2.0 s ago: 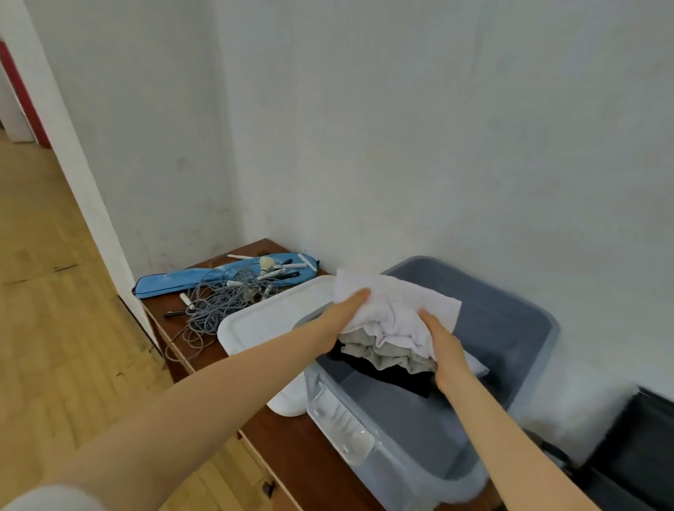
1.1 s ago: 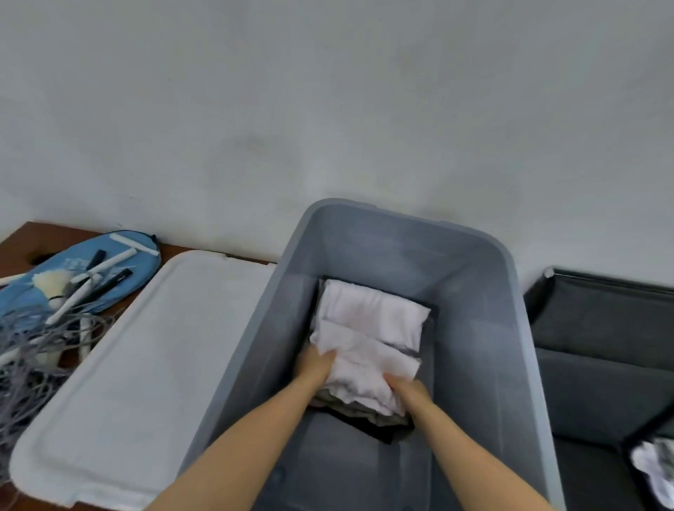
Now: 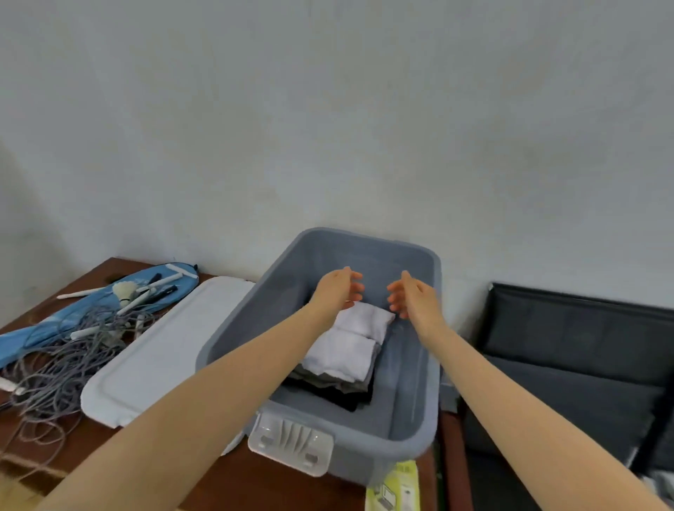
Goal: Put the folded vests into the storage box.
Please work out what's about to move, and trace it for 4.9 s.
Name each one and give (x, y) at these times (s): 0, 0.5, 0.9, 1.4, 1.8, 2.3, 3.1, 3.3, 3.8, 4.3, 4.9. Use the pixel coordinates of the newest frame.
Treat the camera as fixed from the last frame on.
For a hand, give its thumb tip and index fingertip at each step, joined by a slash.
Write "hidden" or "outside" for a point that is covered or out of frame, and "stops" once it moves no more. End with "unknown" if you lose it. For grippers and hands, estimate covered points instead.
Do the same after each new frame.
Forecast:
stack of folded vests with gray top: (661, 487) (661, 487) (661, 487) (661, 487) (661, 487) outside outside outside outside outside (464, 391)
left hand: (348, 270)/(362, 279) (505, 403)/(534, 440) outside outside outside outside outside outside outside outside (526, 411)/(458, 424)
right hand: (403, 274)/(389, 292) (597, 457)/(570, 472) outside outside outside outside outside outside outside outside (567, 384)/(536, 391)

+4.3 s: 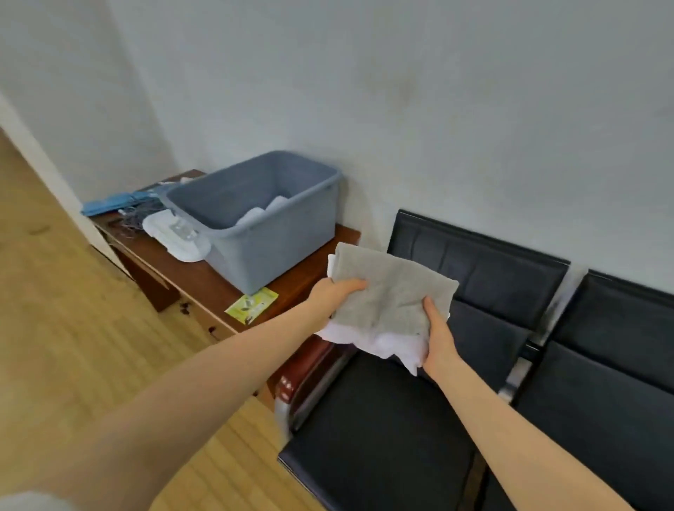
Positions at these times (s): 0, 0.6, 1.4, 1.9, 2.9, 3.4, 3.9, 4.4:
stack of folded vests with gray top: (388, 306) (235, 209) (194, 184) (223, 197) (223, 232) (217, 233) (212, 226) (212, 226)
left hand: (369, 278)/(350, 283) (203, 184)/(196, 198) (175, 170)/(173, 177) (214, 185)/(213, 184) (237, 220)/(238, 226) (232, 221)/(235, 224) (220, 151)/(219, 150) (173, 191)/(175, 196)
right hand: (422, 293)/(409, 310) (255, 196)/(259, 208) (207, 168)/(230, 190) (244, 190)/(256, 205) (245, 222)/(253, 240) (252, 242)/(251, 244) (232, 177)/(227, 178) (180, 178)/(174, 178)

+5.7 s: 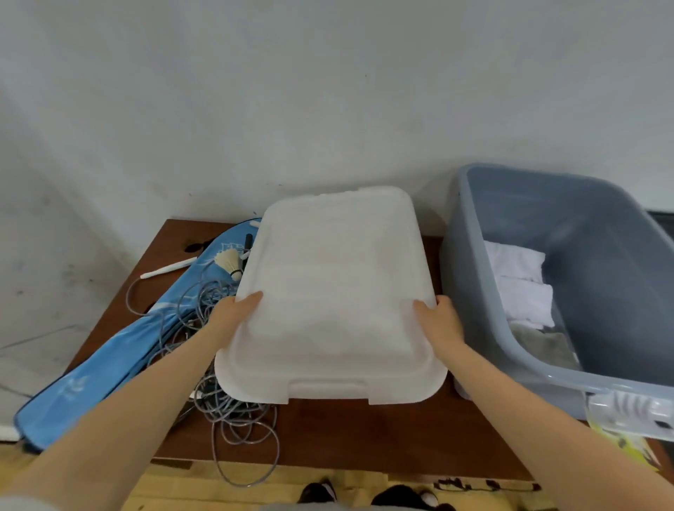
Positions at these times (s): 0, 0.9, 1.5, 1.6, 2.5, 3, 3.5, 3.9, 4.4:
white storage box lid: (333, 297) (483, 271) (644, 300) (642, 301) outside stops
translucent storage box latch: (632, 413) (632, 413) (632, 413) (632, 413) (632, 413) (632, 413) (647, 390) (645, 389) (654, 393)
left hand: (261, 291)/(251, 300) (381, 254)/(347, 269) (542, 285)/(506, 290) (533, 280)/(500, 285) (594, 303)/(593, 299) (647, 359)/(616, 352) outside/(649, 371) outside/(647, 365) outside/(656, 366)
right hand: (418, 301)/(428, 300) (585, 262)/(584, 269) outside outside outside outside/(665, 374) outside/(668, 370) outside/(662, 371) outside/(658, 363)

